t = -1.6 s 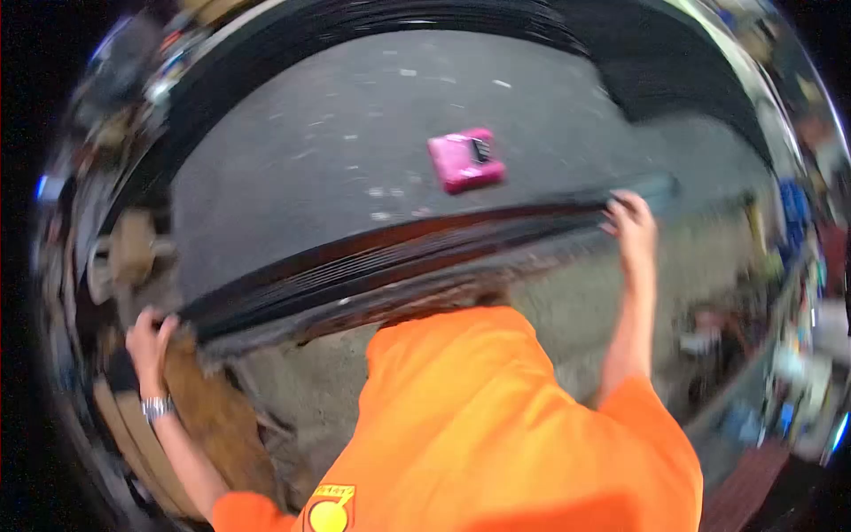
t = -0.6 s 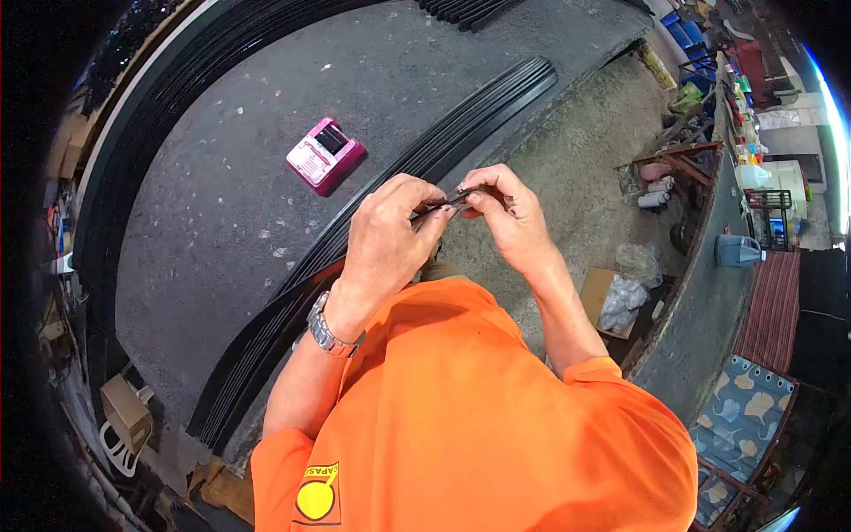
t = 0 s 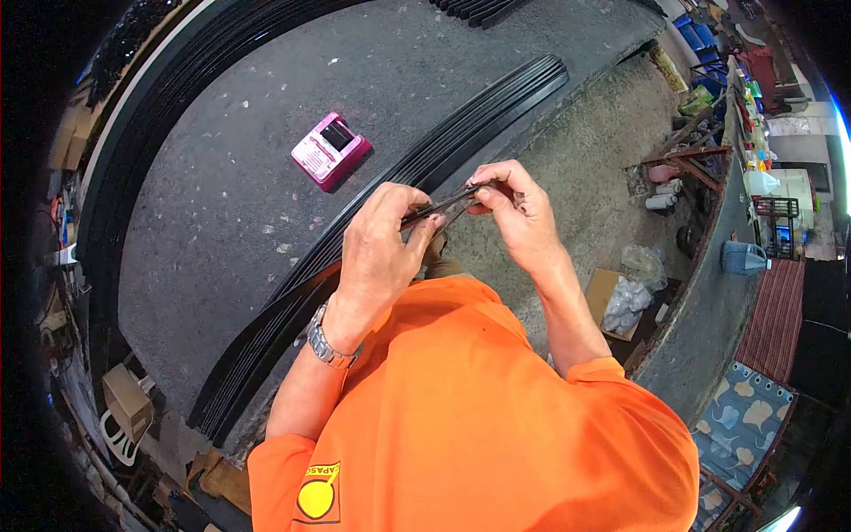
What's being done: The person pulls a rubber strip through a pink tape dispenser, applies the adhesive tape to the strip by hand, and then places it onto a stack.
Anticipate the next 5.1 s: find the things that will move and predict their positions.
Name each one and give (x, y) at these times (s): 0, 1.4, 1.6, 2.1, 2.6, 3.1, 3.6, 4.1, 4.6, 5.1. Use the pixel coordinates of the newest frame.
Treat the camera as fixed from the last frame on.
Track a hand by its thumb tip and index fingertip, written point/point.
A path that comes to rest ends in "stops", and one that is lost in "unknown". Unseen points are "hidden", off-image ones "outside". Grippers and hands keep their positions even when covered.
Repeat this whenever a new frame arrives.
long black rubber strip: (293, 295) (250, 314) (250, 311) (251, 312) (254, 314) (260, 323) (264, 326) (280, 313) (307, 298) (386, 273)
left hand: (434, 220)/(422, 206) (421, 210)/(423, 210) (421, 208)/(424, 209) (418, 204)/(422, 208) (414, 205)/(418, 206) (415, 203)/(418, 206) (418, 204)/(419, 201) (422, 211)/(424, 211) (449, 227)/(447, 225) (504, 223)/(504, 220)
right hand: (480, 192)/(476, 182) (461, 190)/(455, 181) (462, 193)/(455, 182) (457, 191)/(451, 178) (453, 186)/(447, 172) (453, 189)/(464, 159) (431, 203)/(438, 214) (442, 212)/(445, 214) (470, 225)/(467, 192) (513, 223)/(505, 202)

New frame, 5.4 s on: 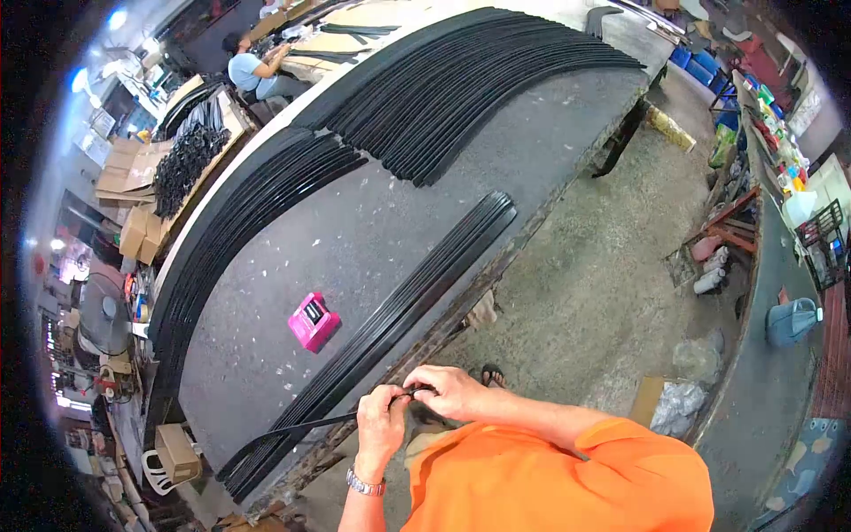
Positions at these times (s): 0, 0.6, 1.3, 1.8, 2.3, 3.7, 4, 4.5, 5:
long black rubber strip: (316, 423) (287, 420) (272, 434) (283, 429) (289, 428) (285, 427) (282, 426) (300, 418) (350, 386)
left hand: (403, 400)/(401, 396) (369, 403)/(367, 396) (368, 413)/(366, 410) (352, 406)/(348, 404) (352, 401)/(346, 397) (361, 386)/(358, 375) (365, 387)/(358, 377) (277, 443)/(266, 431) (275, 473)/(261, 462)
right hand: (417, 396)/(409, 383) (384, 400)/(385, 391) (384, 410)/(380, 406) (382, 395)/(372, 378) (384, 382)/(381, 373) (382, 396)/(372, 375) (382, 397)/(366, 379) (420, 330)/(408, 314) (475, 271)/(480, 237)

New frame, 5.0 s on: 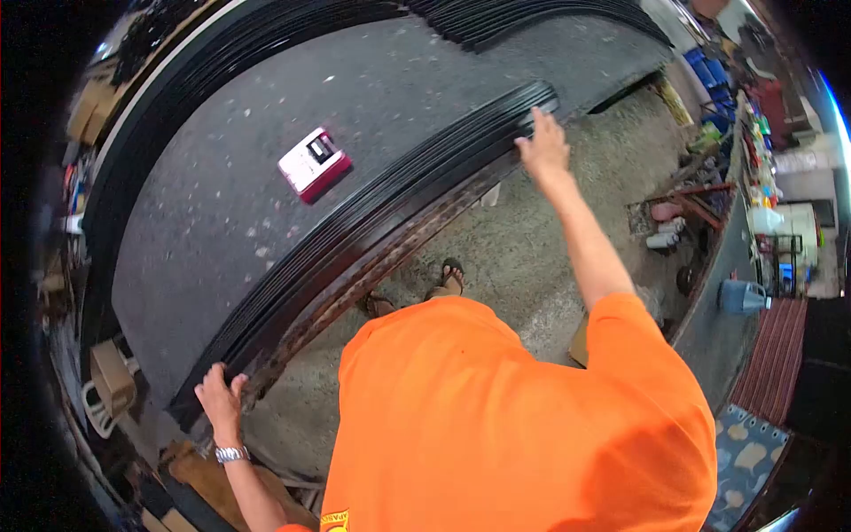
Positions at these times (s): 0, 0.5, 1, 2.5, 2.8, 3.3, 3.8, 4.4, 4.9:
long black rubber strip: (366, 243) (376, 231) (384, 218) hidden hidden hidden hidden hidden hidden
bundle of black rubber strips: (359, 219) (359, 219) (364, 203) (306, 262) (318, 253) (357, 217) (375, 197) (360, 188) (360, 188)
left hand: (239, 380)/(220, 367) (244, 376)/(225, 372) (272, 339)/(251, 331) (277, 316)/(238, 299) (279, 318)/(244, 301) (312, 279)/(280, 247) (325, 256)/(292, 225) unknown
right hand: (521, 141)/(536, 111) (493, 161)/(509, 138) (521, 131)/(531, 113) (385, 201)/(370, 175) (383, 207)/(367, 178) (384, 210)/(376, 176) (438, 140)/(434, 124) outside unknown

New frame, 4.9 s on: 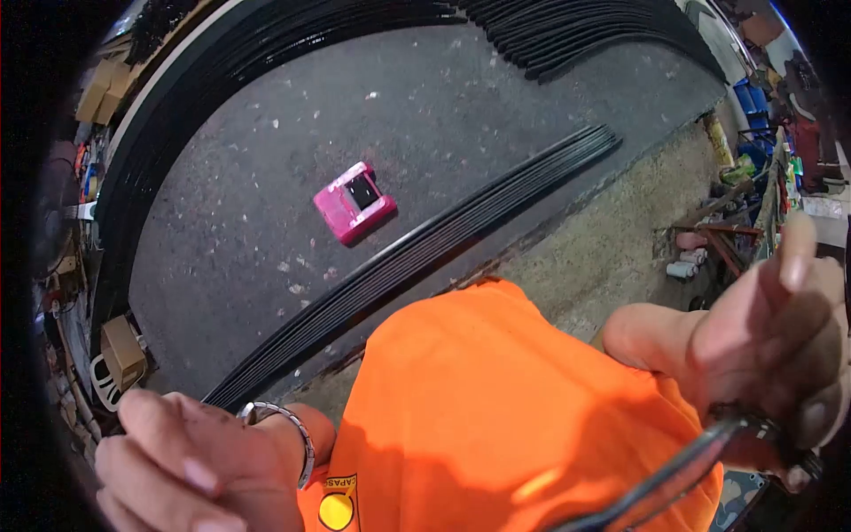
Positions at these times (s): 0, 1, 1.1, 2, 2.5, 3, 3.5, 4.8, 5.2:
bundle of black rubber strips: (406, 262) (406, 262) (406, 262) (494, 208) (431, 250) (328, 328) (291, 351) (412, 258) (460, 225)

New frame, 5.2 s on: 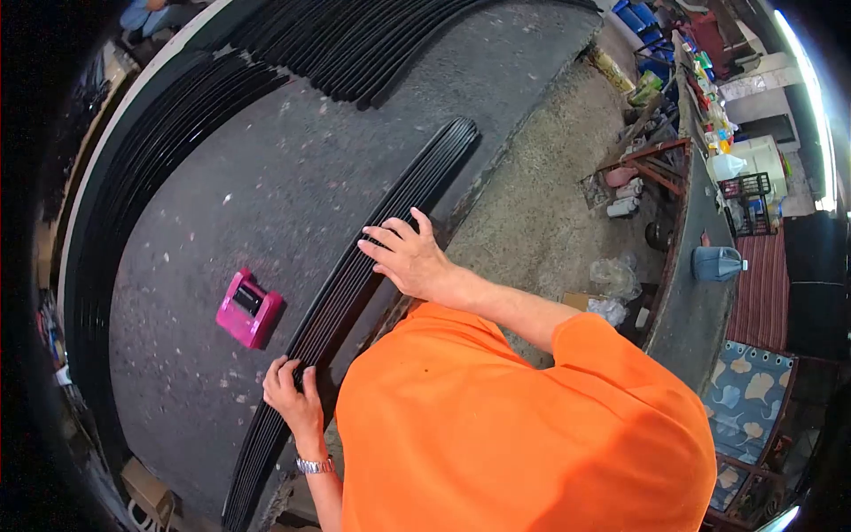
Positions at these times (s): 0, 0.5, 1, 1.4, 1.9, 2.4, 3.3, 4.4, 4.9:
long black rubber strip: hidden (332, 279) (307, 309) (293, 332) (95, 333) (98, 345) (95, 418) (206, 418) (205, 398)
left hand: (311, 372)/(293, 361) (292, 362)/(285, 360) (274, 419)/(265, 415) outside/(166, 529) unknown
right hand: (377, 272)/(363, 246) (373, 254)/(361, 243) (425, 181)/(420, 173) (435, 137)/(428, 131) (223, 280)/(216, 274) (228, 274)/(217, 271) (352, 174)/(343, 163) (233, 377)/(222, 380) (235, 354)/(226, 355)

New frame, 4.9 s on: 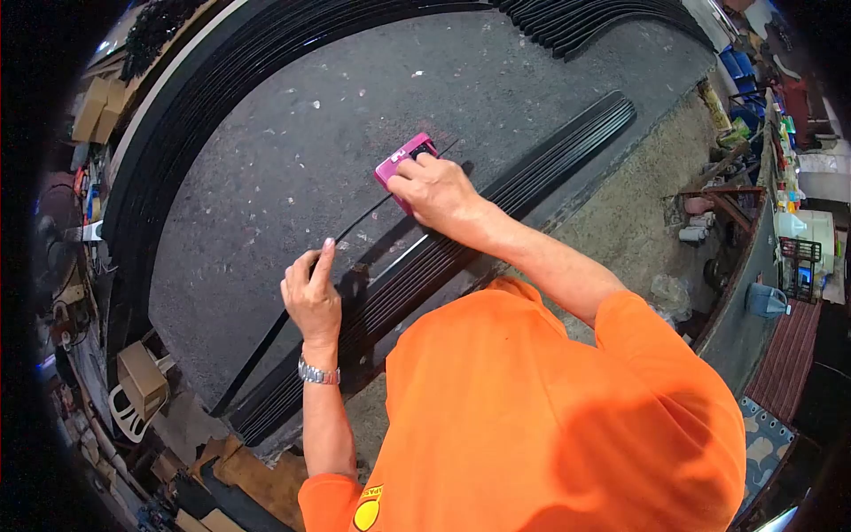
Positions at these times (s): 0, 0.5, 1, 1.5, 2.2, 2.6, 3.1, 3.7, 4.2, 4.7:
long black rubber strip: (339, 239) (330, 248) (395, 182) (430, 157) (495, 119) (561, 104) (621, 113) (657, 78) (640, 70) (634, 77)
left hand: (316, 272)/(329, 242) (309, 275)/(319, 249) (389, 204)/(403, 177) (418, 175)/(422, 158) (419, 170)/(410, 162) (425, 165)/(414, 159) (455, 143)/(444, 143) (483, 109)/(478, 104) (444, 144)/(435, 139) (453, 129)/(443, 125)
right hand: (410, 198)/(404, 193) (400, 209)/(395, 204) (456, 155)/(452, 151) (517, 111)/(513, 109) (646, 80)/(648, 78) (705, 98)/(705, 93) (760, 139)/(764, 135) unknown

